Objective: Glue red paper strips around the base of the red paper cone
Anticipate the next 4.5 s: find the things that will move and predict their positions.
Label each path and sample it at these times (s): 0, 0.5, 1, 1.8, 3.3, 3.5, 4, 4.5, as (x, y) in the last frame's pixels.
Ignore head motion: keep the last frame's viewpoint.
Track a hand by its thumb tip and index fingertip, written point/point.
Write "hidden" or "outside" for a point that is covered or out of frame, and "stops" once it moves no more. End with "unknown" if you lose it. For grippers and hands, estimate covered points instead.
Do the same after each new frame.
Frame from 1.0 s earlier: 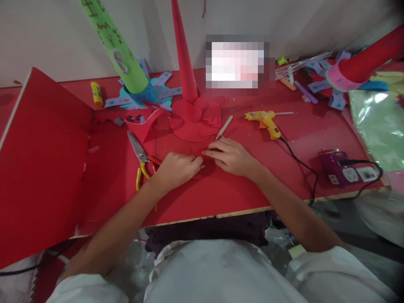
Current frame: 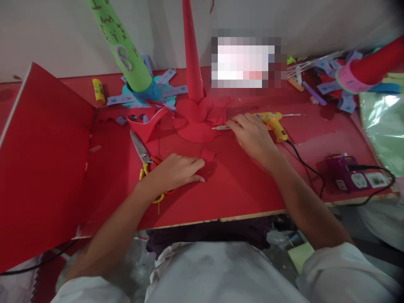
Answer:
beige pen: (224, 127) (220, 142) (213, 141) (212, 145) (215, 144) (216, 145) (213, 143) (215, 142)
left hand: (205, 180)/(196, 170) (204, 178)/(204, 161) stops
right hand: (238, 128)/(227, 128) (214, 144)/(212, 147) (208, 146)/(209, 150) (208, 148)/(208, 151) (211, 148)/(212, 152) (211, 149)/(212, 153) (208, 149)/(211, 153) (207, 147)/(210, 152)

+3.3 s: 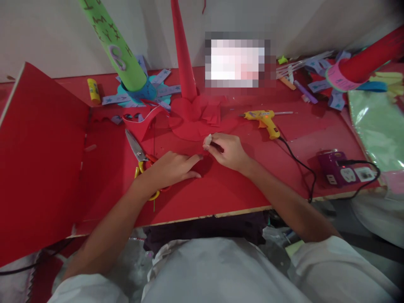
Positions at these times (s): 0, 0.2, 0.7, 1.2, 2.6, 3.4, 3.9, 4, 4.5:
beige pen: (207, 141) (208, 142) (206, 141) (207, 139) (207, 140) (209, 141) (210, 140) (214, 137) (221, 131)
red paper strip: (202, 156) (203, 156) (202, 155) (203, 155) (203, 155) (203, 155) (203, 155) (203, 155) (199, 148)
left hand: (199, 176)/(198, 159) (199, 176)/(199, 159) (200, 175)/(199, 158) (199, 175)/(199, 158) (199, 175)/(199, 158) (199, 174)/(199, 158) (201, 182)/(200, 159) (200, 182)/(201, 159) (193, 153)/(190, 156)
right hand: (204, 146)/(206, 150) (205, 147)/(206, 151) (202, 146)/(205, 151) (201, 144)/(204, 150) (201, 144)/(205, 149) (206, 144)/(208, 149) (207, 145)/(208, 147) (210, 142)/(212, 145) (219, 134)/(217, 134)

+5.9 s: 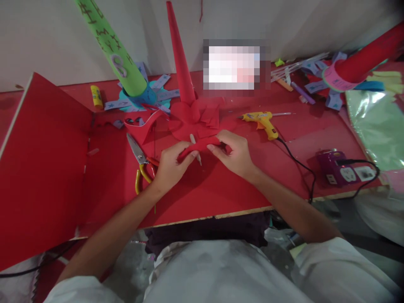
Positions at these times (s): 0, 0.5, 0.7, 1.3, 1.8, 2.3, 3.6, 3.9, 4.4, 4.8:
red paper strip: (201, 146) (202, 151) (203, 150) (208, 147) (204, 139) (193, 142) (83, 120) (70, 120) (89, 109) outside
yellow and red handled scissors: (143, 162) (143, 162) (143, 162) (143, 162) (143, 162) (143, 162) (134, 168) (133, 169) (179, 175) (216, 105)
left hand: (198, 152)/(196, 151) (202, 159)/(199, 164) (204, 159)/(201, 164) (207, 165)/(200, 175) (191, 146)/(186, 153) (180, 138)/(176, 144) (73, 111)/(85, 125) (65, 117)/(69, 126) (84, 102)/(90, 115) outside
right hand: (208, 144)/(216, 151) (210, 146)/(211, 148) (205, 153)/(207, 149) (210, 142)/(212, 147) (217, 140)/(216, 147) (205, 152)/(209, 155) (145, 188)/(135, 170) (154, 185)/(146, 171) (183, 206)/(192, 186) (206, 132)/(203, 144)

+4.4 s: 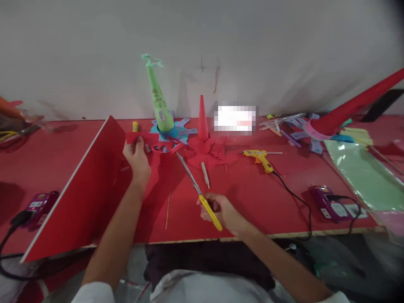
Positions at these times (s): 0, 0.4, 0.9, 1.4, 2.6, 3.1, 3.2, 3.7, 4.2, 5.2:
red paper strip: (141, 139) (173, 95) (201, 116) (198, 117) (193, 118) (194, 119) (194, 119) (194, 119) (192, 118) (193, 115)
yellow and red handled scissors: (198, 189) (227, 145) (223, 156) (216, 159) (211, 162) stops
left hand: (141, 135)/(140, 142) (180, 95)/(177, 95) (208, 110)/(202, 119) (196, 108)/(190, 126) (193, 113)/(189, 125) (193, 112)/(190, 125) (194, 113)/(190, 125) (193, 113)/(191, 125) (193, 112)/(188, 127) (194, 107)/(188, 125)
right hand: (197, 217)/(203, 203) (220, 161)/(216, 169) (216, 167)/(212, 170) (210, 170)/(209, 177) (207, 174)/(206, 179) (204, 175)/(205, 179) stops

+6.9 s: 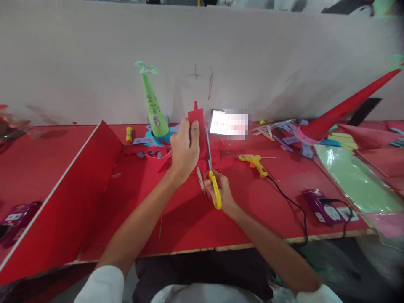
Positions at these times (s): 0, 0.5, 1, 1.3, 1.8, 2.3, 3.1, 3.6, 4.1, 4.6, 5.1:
red paper strip: (198, 129) (198, 129) (204, 134) (206, 136) (207, 136) (206, 135) (211, 140) (212, 140) (208, 137) (198, 131) (203, 124)
yellow and red handled scissors: (210, 166) (209, 165) (211, 165) (213, 163) (214, 164) (214, 163) (217, 161) stops
left hand: (199, 121)/(193, 137) (198, 121)/(192, 136) (204, 125)/(198, 138) (207, 128)/(200, 141) (208, 127)/(200, 141) (208, 127)/(199, 141) (215, 131)/(204, 145) (216, 132)/(204, 147) (210, 125)/(199, 140) (199, 116)/(196, 130) (204, 118)/(198, 124)
right hand: (203, 179)/(206, 184) (202, 177)/(207, 183) (205, 176)/(202, 178) (207, 176)/(206, 178) (207, 178)/(207, 181) (203, 179)/(208, 182) (212, 174)/(209, 179) stops

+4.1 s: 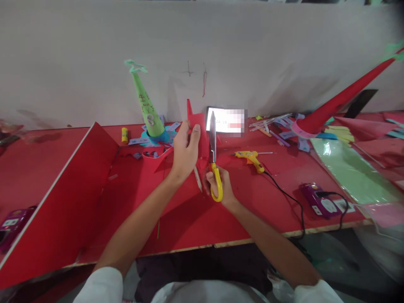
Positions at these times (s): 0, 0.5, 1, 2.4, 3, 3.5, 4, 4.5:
red paper strip: (201, 135) (191, 129) (195, 122) (196, 124) (196, 125) (202, 134) (205, 137) (205, 138)
left hand: (201, 123)/(192, 138) (191, 114)/(189, 128) (196, 116)/(191, 122) (194, 117)/(197, 120) (199, 120)/(195, 123) (204, 124)/(198, 136) (207, 126)/(197, 139) (207, 127)/(198, 140)

